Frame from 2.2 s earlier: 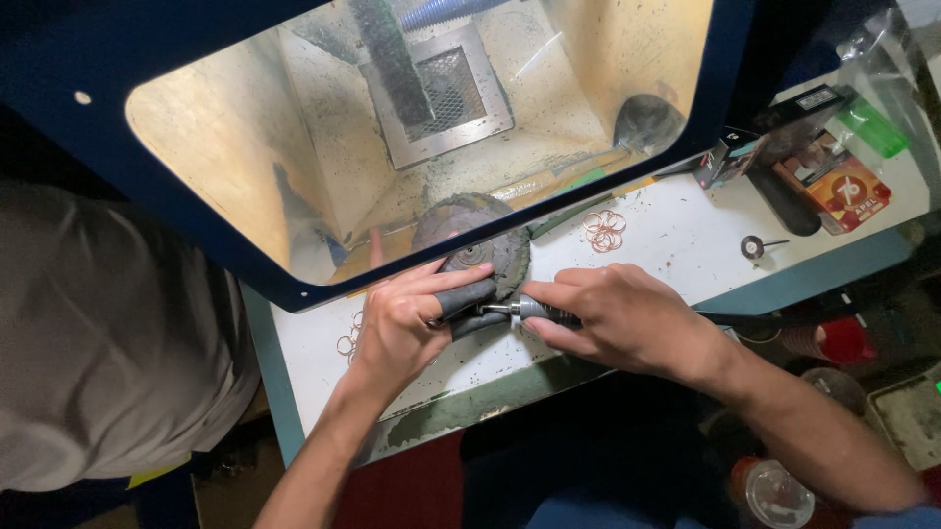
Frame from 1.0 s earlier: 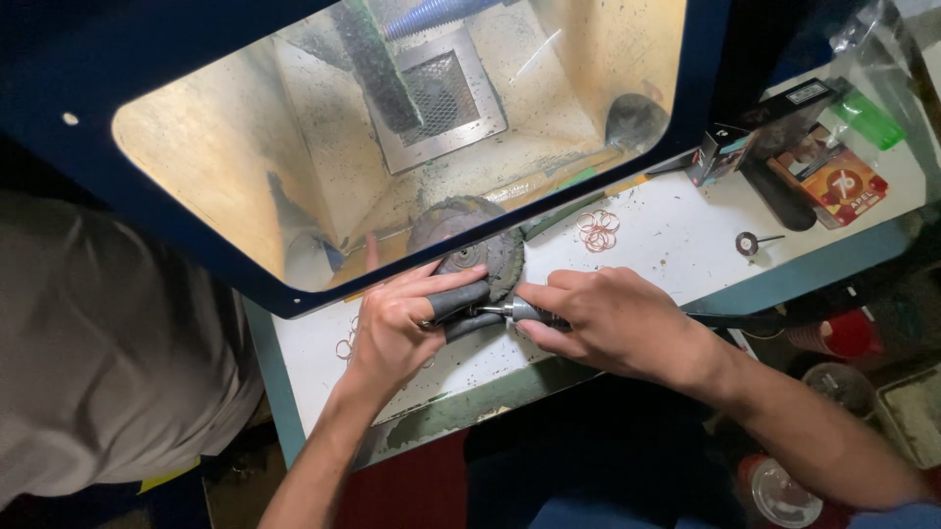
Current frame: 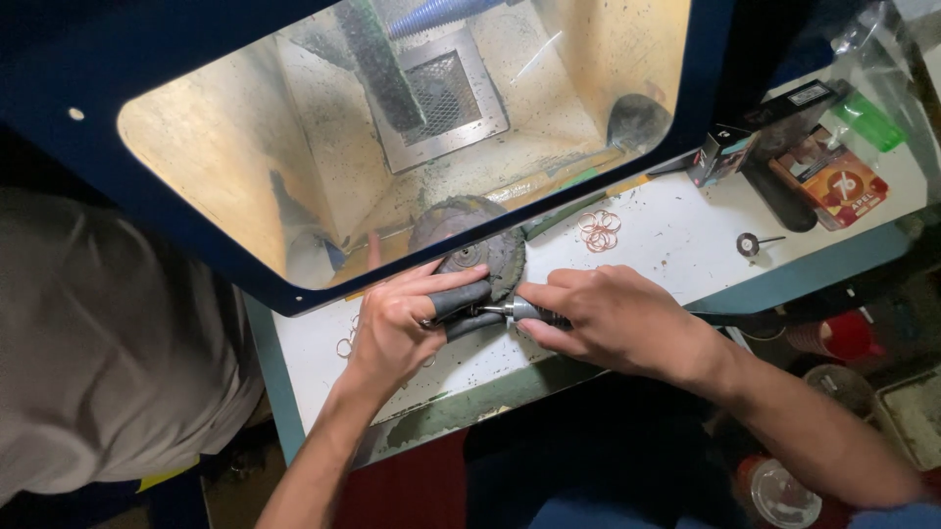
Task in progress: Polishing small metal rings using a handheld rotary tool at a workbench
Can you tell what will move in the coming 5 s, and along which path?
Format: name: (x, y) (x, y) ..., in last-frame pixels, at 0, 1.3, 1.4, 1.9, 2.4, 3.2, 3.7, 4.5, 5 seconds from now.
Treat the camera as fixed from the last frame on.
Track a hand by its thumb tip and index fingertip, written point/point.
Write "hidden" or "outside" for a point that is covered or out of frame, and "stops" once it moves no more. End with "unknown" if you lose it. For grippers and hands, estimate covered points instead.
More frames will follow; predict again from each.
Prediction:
handheld rotary tool: (529, 310) (583, 312) (583, 311) (582, 311) (577, 315) (520, 318) (546, 321) (629, 238) (609, 231)
left hand: (485, 318)/(486, 299) (484, 313)/(490, 303) (481, 303)/(492, 301) (484, 309)/(490, 312) (485, 324)/(478, 310) (479, 320)/(479, 310) (480, 316)/(482, 308) (364, 378)/(384, 380) (345, 410)/(331, 444)
right hand: (527, 325)/(519, 296) (576, 331)/(577, 291) (576, 332)/(575, 291) (572, 330)/(573, 287) (570, 336)/(570, 293) (520, 338)/(522, 299) (543, 341)/(537, 295) (614, 265)/(627, 206) (599, 249)/(608, 208)

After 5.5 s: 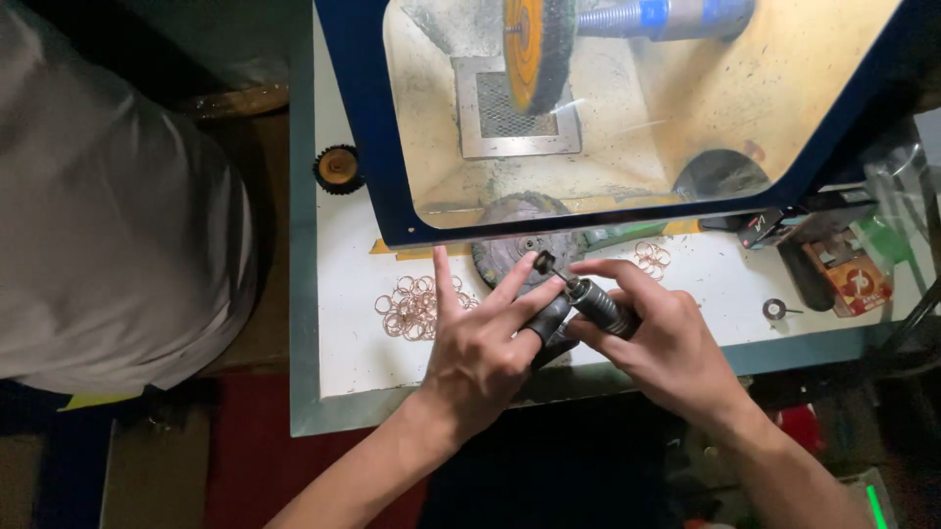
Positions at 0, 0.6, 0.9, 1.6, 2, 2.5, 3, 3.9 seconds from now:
handheld rotary tool: (594, 304) (578, 310) (575, 309) (570, 297) (560, 282) (623, 289) (658, 276) (627, 312)
left hand: (549, 324)/(536, 342) (551, 323)/(531, 328) (545, 313)/(542, 300) (534, 315)/(523, 317) (508, 332)/(507, 320) (499, 309)/(509, 320) (514, 314)/(513, 317) (517, 306)/(525, 304)
right hand: (572, 329)/(572, 276) (555, 323)/(560, 241) (556, 322)/(597, 226) (542, 310)/(592, 201) (539, 293)/(580, 192) (611, 299)/(625, 253) (654, 279)/(661, 258) (606, 318)/(608, 287)

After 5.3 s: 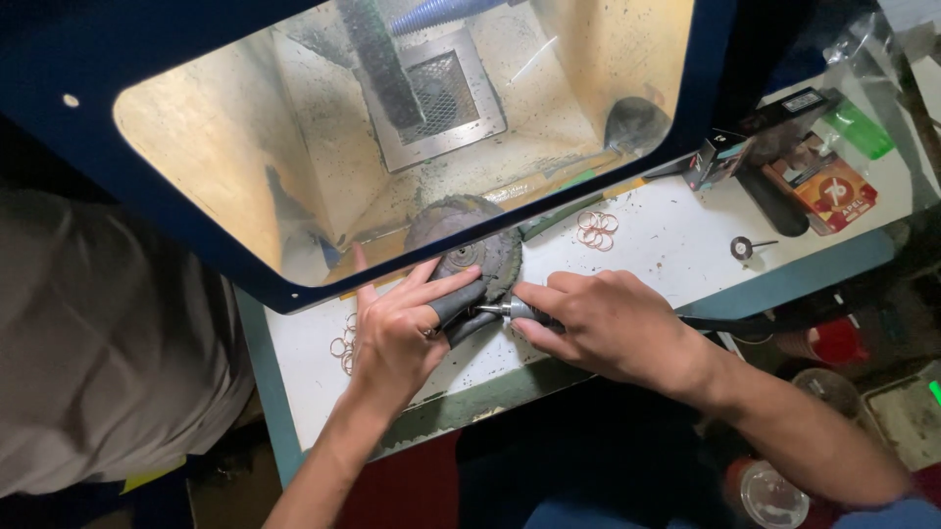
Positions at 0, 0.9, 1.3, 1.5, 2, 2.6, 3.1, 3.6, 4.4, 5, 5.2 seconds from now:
handheld rotary tool: (525, 310) (523, 310) (522, 311) (523, 311) (523, 309) (522, 311) (522, 312) (524, 311) (524, 313) (576, 304) (585, 301)
right hand: (522, 324)/(514, 291) (521, 329)/(519, 298) (521, 328)/(518, 294) (523, 329)/(518, 295) (520, 322)/(517, 296) (520, 323)/(522, 300) (519, 327)/(528, 303) (518, 324)/(519, 302) (520, 327)/(525, 304) (567, 321)/(563, 282) (576, 317)/(568, 274)

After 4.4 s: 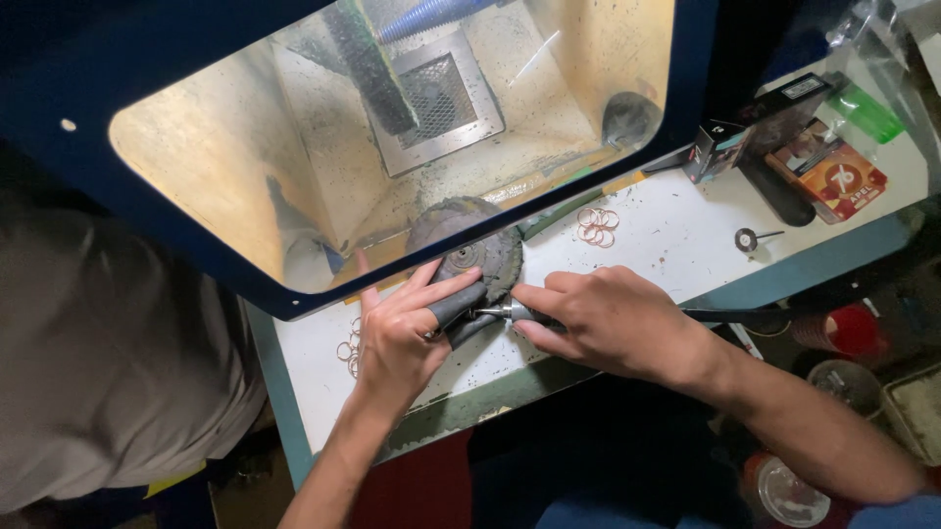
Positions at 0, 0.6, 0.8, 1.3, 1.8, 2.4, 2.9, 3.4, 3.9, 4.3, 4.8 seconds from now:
handheld rotary tool: (525, 312) (576, 301) (585, 297) (589, 294) (587, 297) (612, 267) (598, 222) (596, 236) (495, 268) (490, 280) (504, 280)
small copper ring: (470, 314) (473, 313) (474, 317) (457, 321) (421, 340) hidden hidden hidden hidden hidden hidden
left hand: (484, 322)/(477, 309) (484, 316)/(480, 305) (484, 313)/(483, 304) (419, 341)/(400, 380) (399, 376)/(392, 400) (356, 366)/(330, 433) (458, 369)/(442, 344) (467, 366)/(446, 345) (490, 334)/(474, 301) (478, 328)/(469, 315) (470, 328)/(470, 316)
right hand: (521, 325)/(526, 302) (567, 318)/(564, 279) (577, 314)/(567, 271) (582, 318)/(575, 266) (582, 321)/(575, 272) (608, 296)/(596, 234) (590, 252)/(591, 196) (586, 252)/(586, 211) (489, 299)/(478, 257) (487, 307)/(472, 262) (488, 303)/(493, 251)

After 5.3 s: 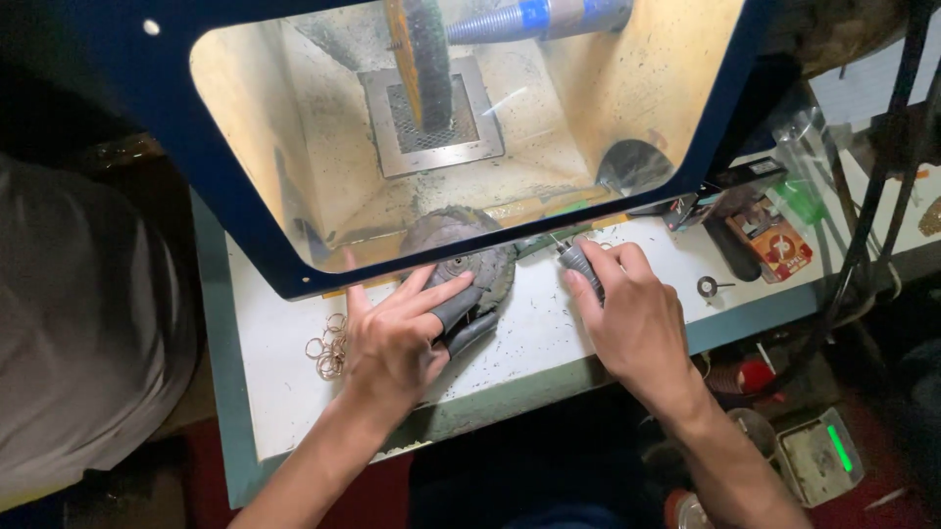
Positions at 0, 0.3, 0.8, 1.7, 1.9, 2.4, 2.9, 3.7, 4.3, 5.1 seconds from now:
handheld rotary tool: (578, 266) (569, 261) (580, 260) (513, 328) stops
left hand: (431, 341)/(449, 340) (433, 338)/(465, 321) (437, 337)/(462, 326) (471, 324)/(470, 318) (472, 324)/(469, 323) (470, 326)/(470, 320) (472, 328)/(472, 319) stops
right hand: (571, 275)/(582, 247) (566, 274)/(575, 242) (575, 276)/(585, 246) (514, 346)/(511, 309) (517, 346)/(511, 309) (515, 343)/(508, 307) (518, 341)/(505, 306) (516, 335)/(506, 308) (517, 341)/(505, 312) (518, 342)/(508, 312)

